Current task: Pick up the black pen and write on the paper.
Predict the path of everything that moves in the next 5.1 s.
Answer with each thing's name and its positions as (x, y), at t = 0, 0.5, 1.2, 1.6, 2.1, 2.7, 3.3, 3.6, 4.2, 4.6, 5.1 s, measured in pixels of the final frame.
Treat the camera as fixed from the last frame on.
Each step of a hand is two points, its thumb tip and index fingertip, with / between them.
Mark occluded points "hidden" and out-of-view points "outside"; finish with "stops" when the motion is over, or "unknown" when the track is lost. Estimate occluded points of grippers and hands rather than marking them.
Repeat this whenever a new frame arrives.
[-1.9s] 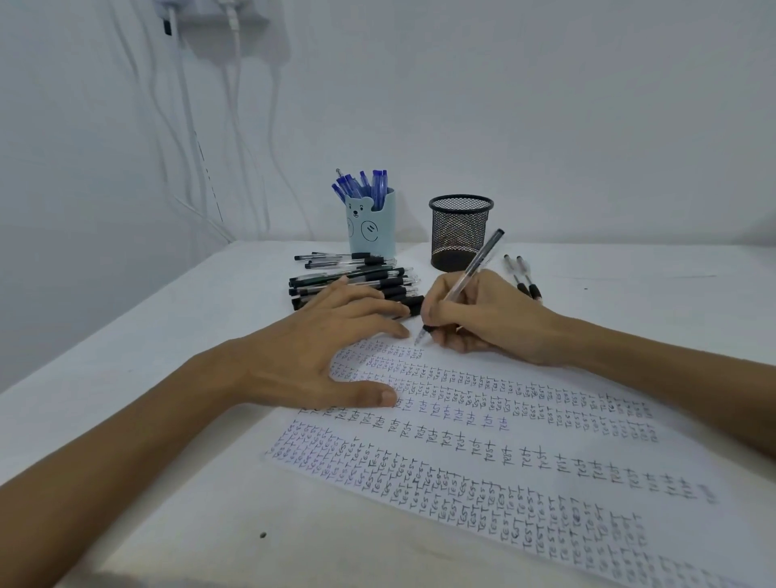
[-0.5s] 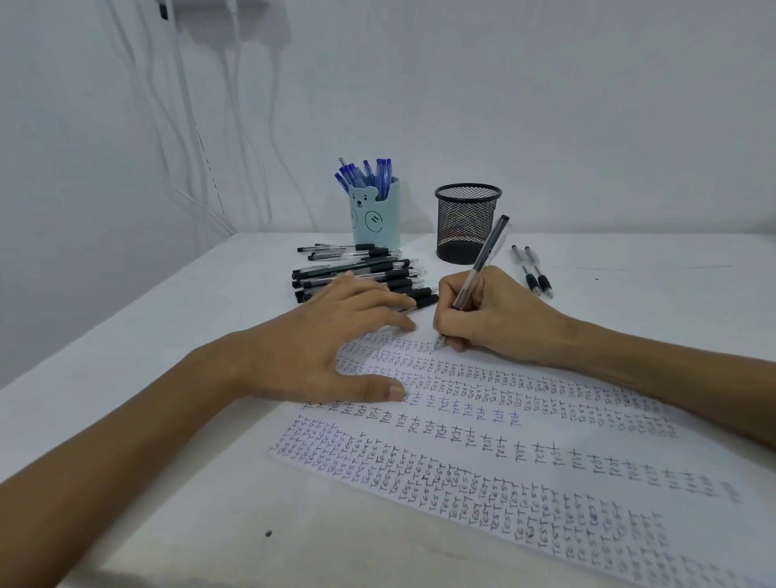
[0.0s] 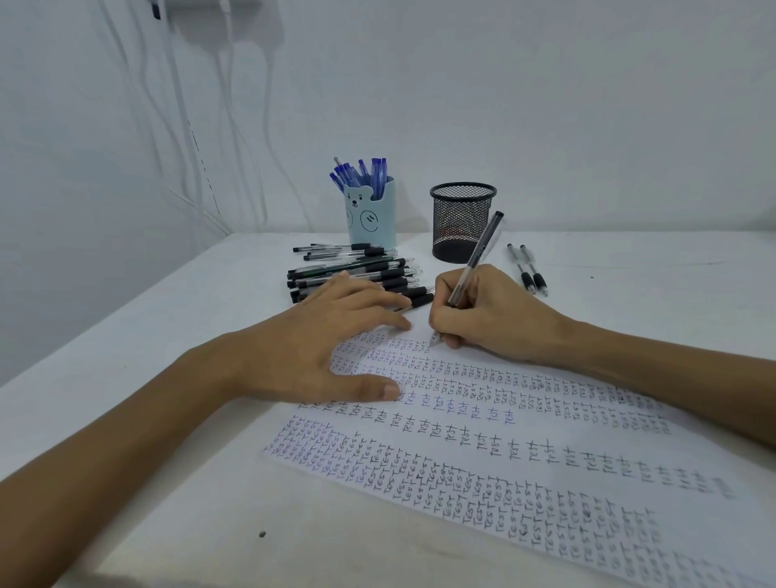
black pen with clear barrel: (468, 275) (468, 272) (475, 263) (496, 266) (515, 265) hidden hidden hidden hidden (491, 260) (491, 260)
black pen with clear barrel: hidden hidden hidden hidden hidden (378, 300) (384, 298) (413, 279) (469, 248) (455, 273) (462, 277)
left hand: (396, 387)/(414, 324) (398, 386)/(414, 325) (397, 385)/(411, 315) (395, 387)/(411, 314) (397, 386)/(413, 314) (393, 353)/(399, 287) (386, 351)/(383, 283) (387, 351)/(383, 272) (398, 383)/(413, 331) (397, 384)/(415, 332) (400, 385)/(414, 350)
right hand: (430, 321)/(441, 328) (433, 309)/(446, 320) (475, 220)/(460, 255) (464, 233)/(476, 264) (489, 248)/(525, 252) (413, 291)/(410, 283) (425, 284)/(409, 273) (420, 283)/(446, 279) (461, 212)/(434, 274) (422, 298)/(422, 315) (431, 322)/(442, 326)

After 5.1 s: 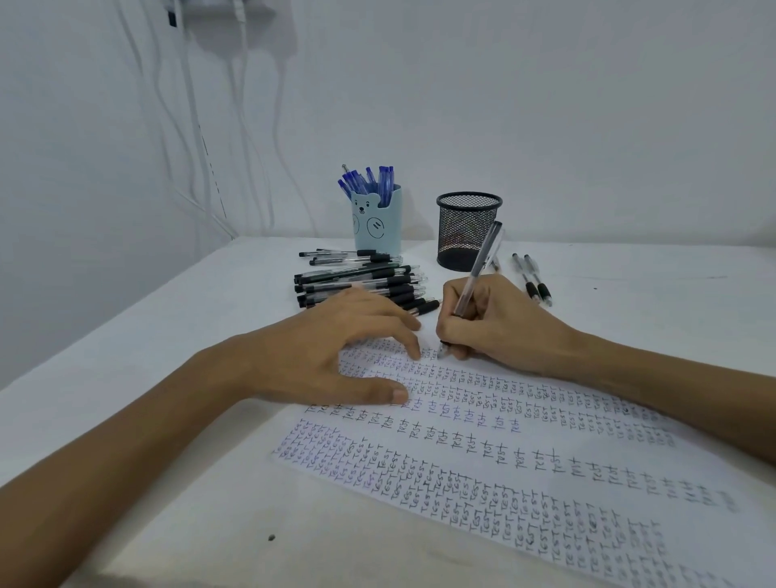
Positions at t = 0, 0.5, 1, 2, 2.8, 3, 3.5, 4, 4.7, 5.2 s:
black pen with clear barrel: (470, 286) (468, 285) (469, 284) (486, 270) (524, 262) (519, 276) hidden hidden (510, 269) (510, 269)
black pen with clear barrel: (391, 321) (391, 321) (391, 321) (391, 321) (391, 321) (398, 317) (402, 291) (450, 278) (470, 282) (471, 283)
left hand: (406, 391)/(421, 357) (405, 391)/(422, 357) (406, 390)/(421, 358) (402, 357)/(410, 333) (377, 328)/(375, 323) (374, 324)/(374, 319) (380, 294)/(383, 281) (387, 308)/(397, 300) (411, 376)/(409, 336) (410, 374)/(410, 337)
right hand: (437, 329)/(448, 334) (436, 329)/(451, 334) (437, 326)/(450, 332) (451, 267)/(452, 299) (505, 254)/(531, 268) (497, 261)/(531, 267) (421, 303)/(406, 279) (420, 275)/(476, 293) (435, 283)/(440, 309) (442, 328)/(448, 334)

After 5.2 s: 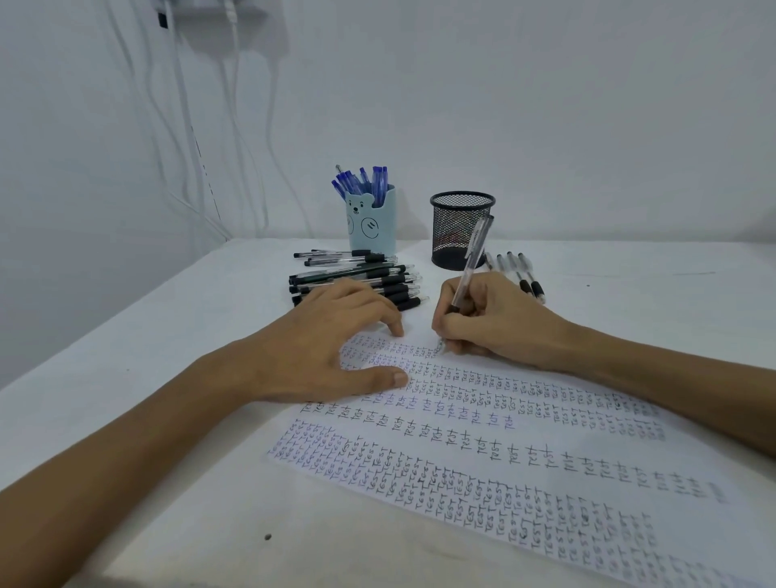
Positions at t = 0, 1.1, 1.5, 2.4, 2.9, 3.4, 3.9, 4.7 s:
black pen with clear barrel: (464, 281) (463, 283) (462, 282) (474, 273) (478, 270) (512, 270) hidden hidden
black pen with clear barrel: hidden hidden hidden (374, 314) (376, 313) (380, 312) (390, 290) (438, 281)
left hand: (406, 372)/(405, 335) (404, 374)/(402, 337) (403, 372)/(403, 337) (364, 323)/(370, 305) (366, 315)/(366, 311) (354, 318)/(366, 314) (365, 296)/(375, 289) (385, 298)/(398, 288)
right hand: (437, 326)/(443, 332) (436, 330)/(446, 337) (435, 328)/(445, 334) (442, 271)/(438, 294) (453, 246)/(452, 277) (487, 264)/(527, 270) (455, 272)/(449, 262) (419, 283)/(460, 290)

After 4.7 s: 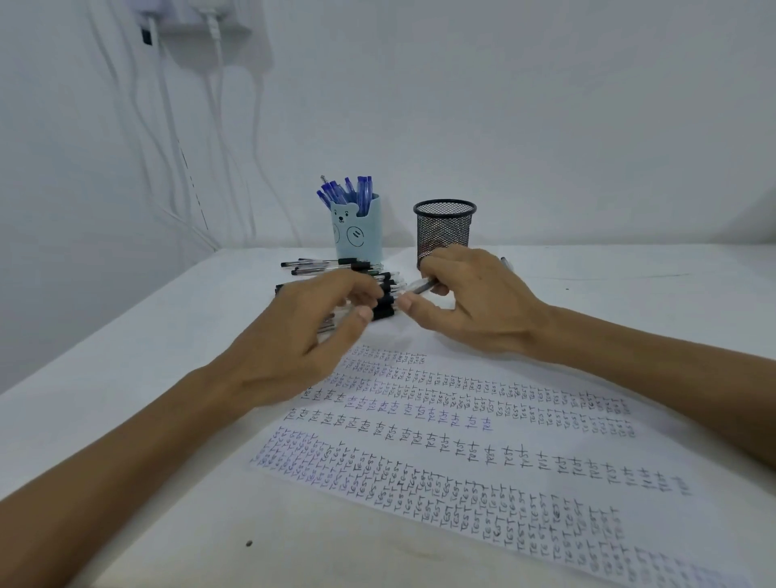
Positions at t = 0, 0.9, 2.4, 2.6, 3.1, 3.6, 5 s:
black pen with clear barrel: (418, 287) (452, 285) (452, 288) (453, 289) (460, 279) (459, 286) (496, 296)
black pen with clear barrel: hidden hidden hidden hidden hidden (351, 311) (359, 295)
left hand: (366, 306)/(379, 295) (398, 384)/(399, 357) (398, 386)/(401, 358) (398, 384)/(401, 357) (396, 367)/(395, 351) (341, 319)/(346, 302) (351, 297)/(356, 288)
right hand: (400, 290)/(441, 296) (420, 320)/(422, 328) (423, 331)/(435, 341) (425, 331)/(437, 340) (428, 312)/(442, 327) (436, 278)/(435, 277) (468, 252)/(476, 256)

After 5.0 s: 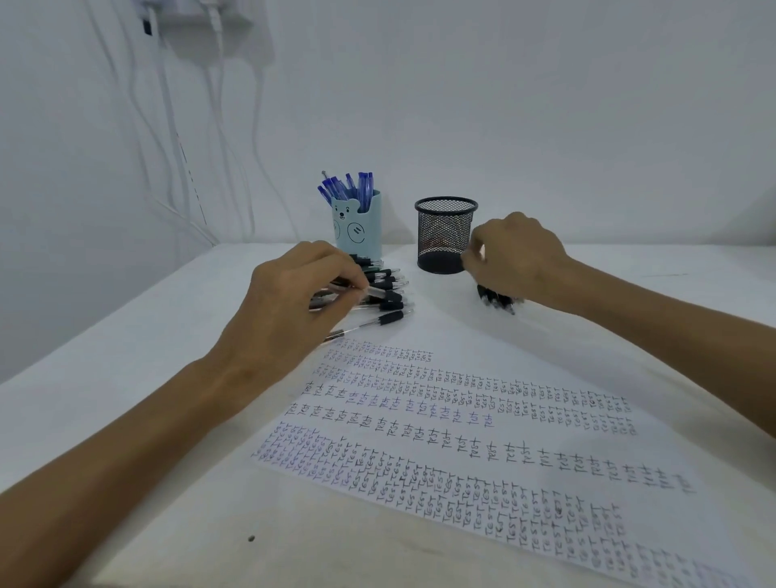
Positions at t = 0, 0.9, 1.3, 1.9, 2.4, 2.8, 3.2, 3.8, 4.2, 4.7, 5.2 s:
black pen with clear barrel: (361, 291) (420, 285) (453, 259) (466, 284) (463, 290) (462, 289) (461, 287) (463, 284) (465, 279) (459, 282) (456, 280)
left hand: (353, 293)/(358, 284) (374, 336)/(388, 319) (395, 370)/(400, 345) (402, 377)/(412, 350) (399, 378)/(419, 361) (398, 378)/(418, 361) (399, 378)/(419, 360) (400, 378)/(420, 360) (399, 373)/(417, 351) (355, 331)/(366, 319) (356, 327)/(358, 316)
right hand: (470, 249)/(477, 254) (401, 275)/(444, 305) (442, 235)/(421, 280) (437, 324)/(440, 330) (431, 333)/(442, 340) (431, 332)/(443, 339) (431, 329)/(447, 335) (433, 326)/(445, 334) (436, 314)/(448, 325) (449, 259)/(446, 277) (454, 247)/(451, 275)

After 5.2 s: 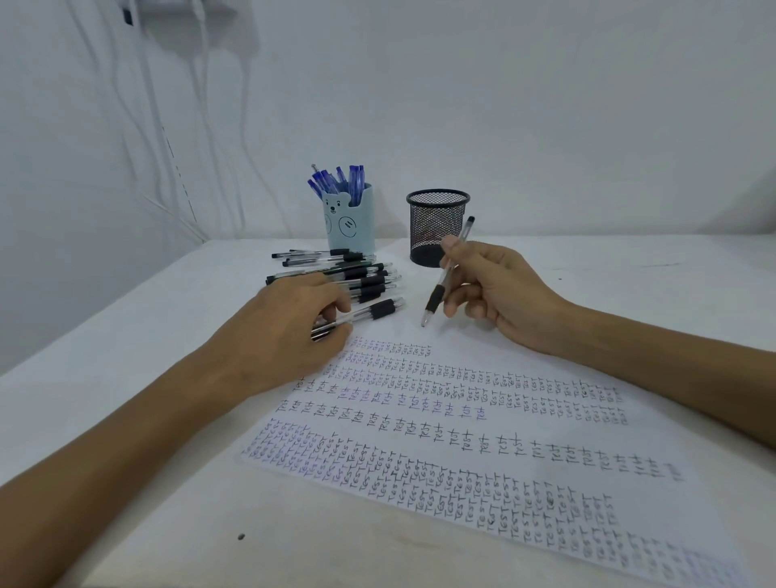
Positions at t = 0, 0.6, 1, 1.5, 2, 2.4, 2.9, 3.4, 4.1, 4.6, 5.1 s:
black pen with clear barrel: (447, 273) (499, 263) (495, 268) (502, 268) (512, 268) stops
black pen with clear barrel: (356, 315) (355, 311) (355, 309) (358, 285) (389, 310) (419, 267) (457, 266) (459, 279) stops
left hand: (348, 322)/(349, 311) (352, 316)/(355, 312) (339, 314)/(355, 313) (347, 290)/(357, 276) (339, 269)/(354, 275) (361, 308)/(370, 309) (393, 364)/(391, 346) (394, 364)/(405, 351) stops
right hand: (445, 239)/(443, 267) (477, 245)/(507, 252) (479, 239)/(501, 263) (448, 250)/(440, 242) (375, 321)/(405, 305) (387, 283)/(435, 295) (420, 270)/(432, 304) (433, 322)/(441, 331) stops

